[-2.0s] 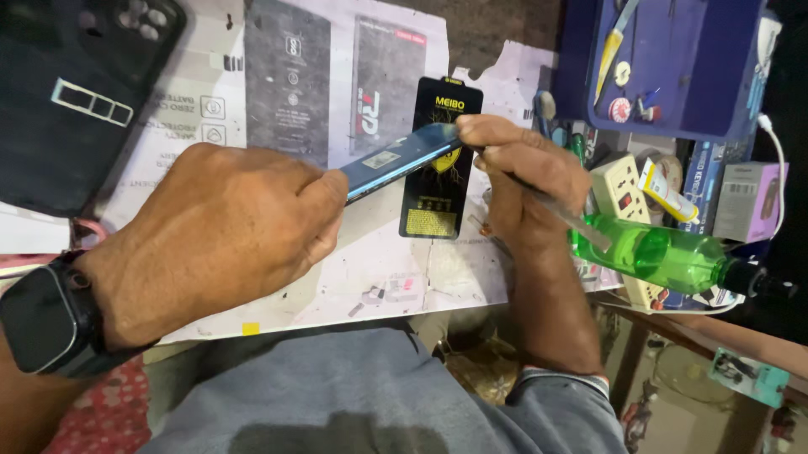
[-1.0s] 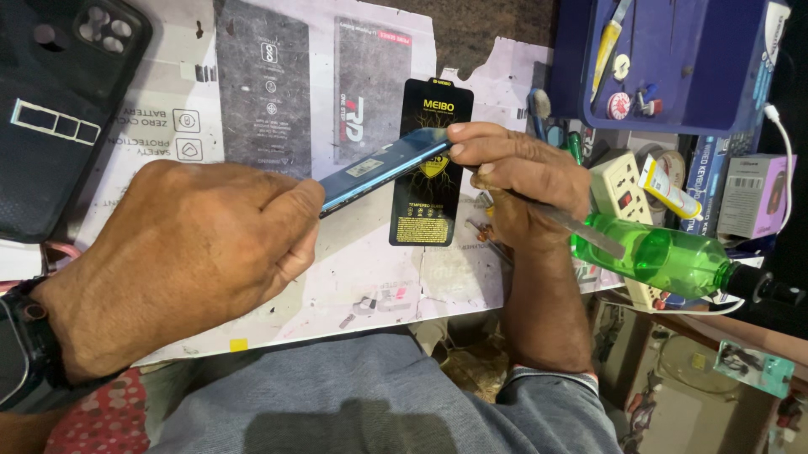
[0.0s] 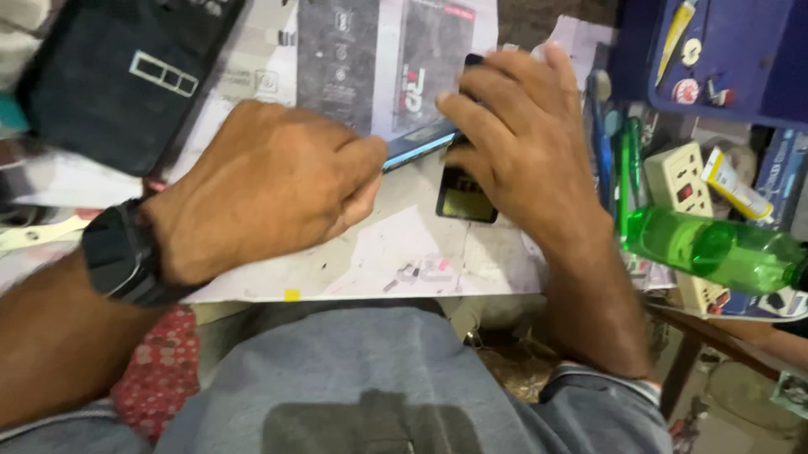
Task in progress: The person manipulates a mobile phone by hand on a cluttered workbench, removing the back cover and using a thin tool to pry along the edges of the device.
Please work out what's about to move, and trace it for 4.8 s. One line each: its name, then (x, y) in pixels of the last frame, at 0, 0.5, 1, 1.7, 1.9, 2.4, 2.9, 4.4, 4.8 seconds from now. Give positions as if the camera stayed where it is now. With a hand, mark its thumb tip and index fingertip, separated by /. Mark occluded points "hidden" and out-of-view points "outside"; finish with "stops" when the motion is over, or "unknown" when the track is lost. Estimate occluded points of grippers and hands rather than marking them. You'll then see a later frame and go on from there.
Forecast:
blue smartphone: (417, 144) (413, 90) (432, 93) (424, 108) (416, 123) (430, 135) (436, 119) (443, 158) (454, 190)
thin flat metal pry tool: (572, 139) (552, 120) stops
left hand: (373, 181)/(349, 170) (370, 87)/(375, 36) (371, 15)/outside (376, 36)/outside (380, 38)/outside (379, 43)/outside (435, 171)/outside (399, 196)/(480, 110) (407, 208)/(505, 151)
right hand: (456, 159)/(457, 109) (441, 141)/(467, 119) (465, 149)/(485, 123) (484, 172)/(444, 135) (498, 187)/(409, 120) (488, 195)/(424, 132) (443, 215)/(444, 65) (395, 169)/(495, 84) (382, 176)/(486, 92)

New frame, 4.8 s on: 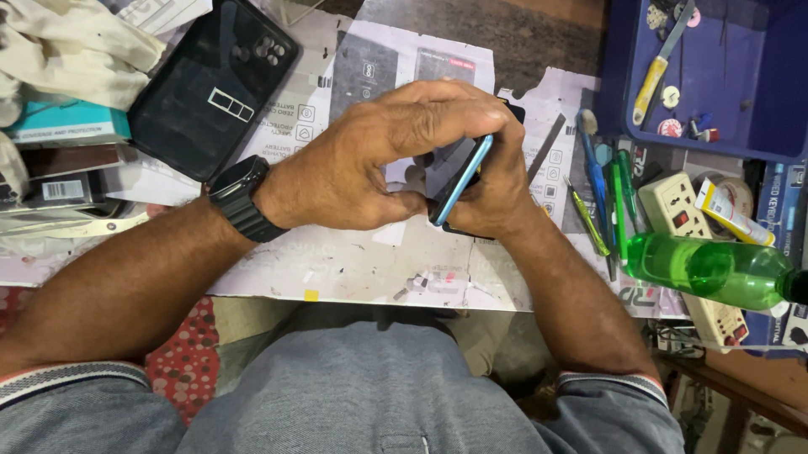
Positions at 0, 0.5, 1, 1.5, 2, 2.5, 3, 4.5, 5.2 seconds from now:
blue smartphone: (460, 179) (462, 182) (462, 188) (422, 137) (439, 147) (439, 135) (443, 140) (446, 162) (453, 157)
left hand: (424, 200)/(488, 124) (422, 201)/(504, 119) (427, 210)/(512, 128) (409, 140)/(418, 113) (416, 118)/(423, 76) (420, 119)/(430, 40) (433, 144)/(441, 61) (426, 131)/(427, 65) (403, 98)/(422, 45)
right hand: (405, 183)/(479, 103) (413, 178)/(470, 104) (412, 185)/(476, 107) (451, 189)/(440, 108) (454, 211)/(428, 110) (443, 211)/(439, 94) (444, 214)/(435, 105) (457, 233)/(418, 144) (501, 177)/(416, 137)

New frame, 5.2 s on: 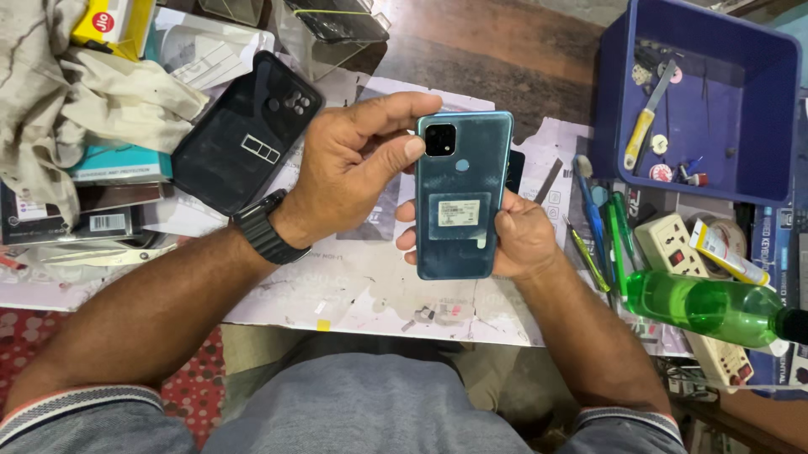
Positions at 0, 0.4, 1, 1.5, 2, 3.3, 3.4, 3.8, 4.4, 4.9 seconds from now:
blue smartphone: (461, 194) (457, 193) (457, 192) (453, 189) (451, 186) (457, 160) (449, 154) (446, 154) (443, 149) (448, 156)
left hand: (419, 144)/(435, 101) (417, 136)/(435, 103) (417, 138)/(436, 106) (411, 133)/(430, 105) (406, 130)/(426, 117) (422, 158)/(438, 130) (417, 151)/(433, 123) (413, 149)/(429, 123) (408, 146)/(424, 121) (408, 156)/(437, 118)
right hand: (503, 212)/(427, 176) (486, 206)/(422, 166) (483, 206)/(424, 166) (479, 201)/(422, 161) (484, 195)/(420, 165) (472, 180)/(466, 139) (481, 177)/(461, 154) (476, 188)/(457, 157) (479, 190)/(455, 155) (473, 180)/(450, 151)

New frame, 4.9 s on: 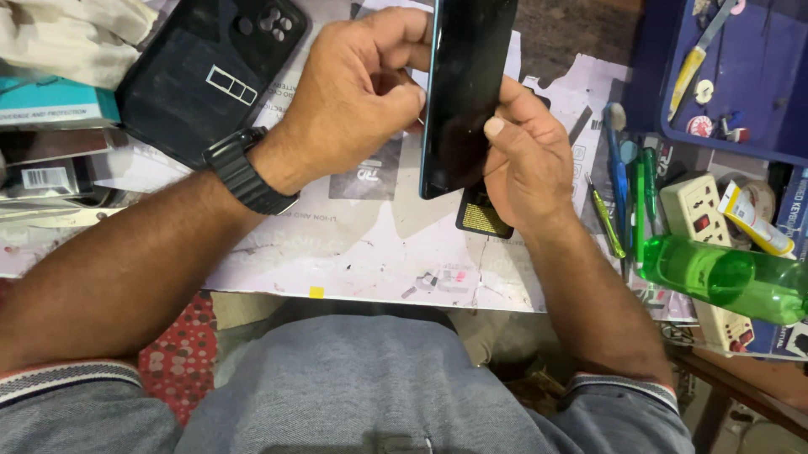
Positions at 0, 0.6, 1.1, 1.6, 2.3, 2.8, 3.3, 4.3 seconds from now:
blue smartphone: (465, 91) (474, 84) (503, 68) (449, 107) (471, 97) (469, 93) (470, 94) (479, 107)
black and yellow MEIBO screen protector: (496, 166) (496, 166) (496, 166) (567, 142) (597, 148) stops
left hand: (414, 89)/(454, 38) (422, 120)/(467, 44) (417, 100)/(442, 67) (413, 81)/(446, 47) (396, 105)/outside (396, 98)/(460, 11) (391, 106)/(465, 20) (408, 141)/(479, 89)
right hand: (494, 124)/(467, 85) (499, 115)/(482, 78) (495, 116)/(531, 53) (443, 162)/(490, 58) (445, 163)/(500, 38) (443, 165)/(502, 46) (442, 164)/(504, 47) (437, 148)/(516, 48)

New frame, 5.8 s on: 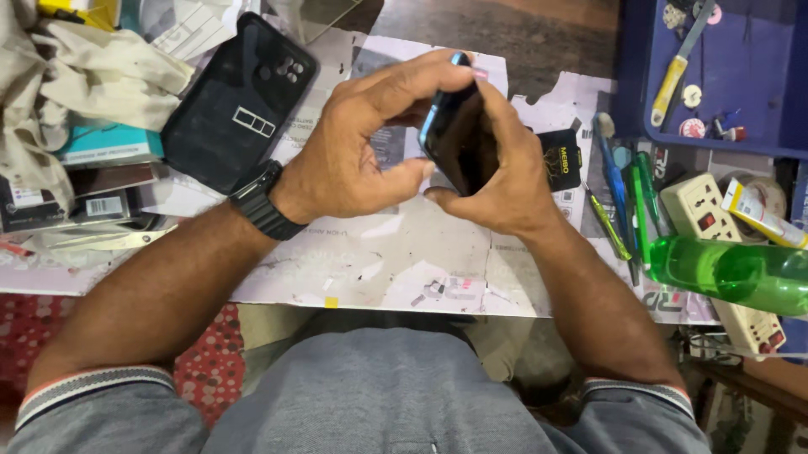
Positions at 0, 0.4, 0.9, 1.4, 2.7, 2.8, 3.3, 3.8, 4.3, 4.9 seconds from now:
left hand: (414, 158)/(452, 80) (415, 141)/(438, 54) (418, 152)/(440, 57) (426, 146)/(437, 59) (408, 118)/(435, 66) (408, 120)/(435, 68) (419, 118)/(437, 71) (410, 116)/(434, 69) (408, 115)/(434, 70) (415, 125)/(437, 58)
right hand: (429, 195)/(477, 80) (428, 197)/(473, 77) (426, 199)/(477, 76) (426, 197)/(481, 77) (436, 190)/(489, 78) (437, 189)/(492, 80) (438, 183)/(494, 82) (436, 181)/(495, 84) (435, 182)/(488, 87) (450, 150)/(484, 87)

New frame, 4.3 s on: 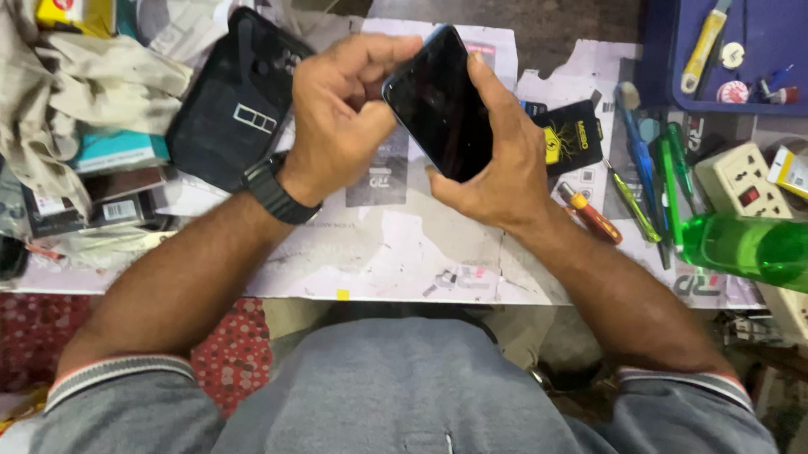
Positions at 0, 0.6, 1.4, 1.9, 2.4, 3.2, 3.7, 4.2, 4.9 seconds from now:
blue smartphone: (439, 107) (438, 102) (441, 106) (457, 106) (465, 101) (456, 107) (457, 111) (485, 91) (492, 67)
left hand: (394, 97)/(415, 45) (403, 106)/(418, 32) (427, 142)/(441, 87) (435, 161)/(458, 72) (427, 178)/(445, 83) (416, 164)/(437, 72) (428, 167)/(441, 77) (443, 176)/(468, 88) (434, 128)/(459, 61)
right hand: (433, 165)/(477, 57) (443, 129)/(475, 59) (446, 120)/(478, 54) (469, 100)/(471, 57) (426, 148)/(504, 42) (428, 163)/(495, 48) (441, 162)/(479, 58) (480, 107)/(463, 55) (480, 66)/(476, 54)

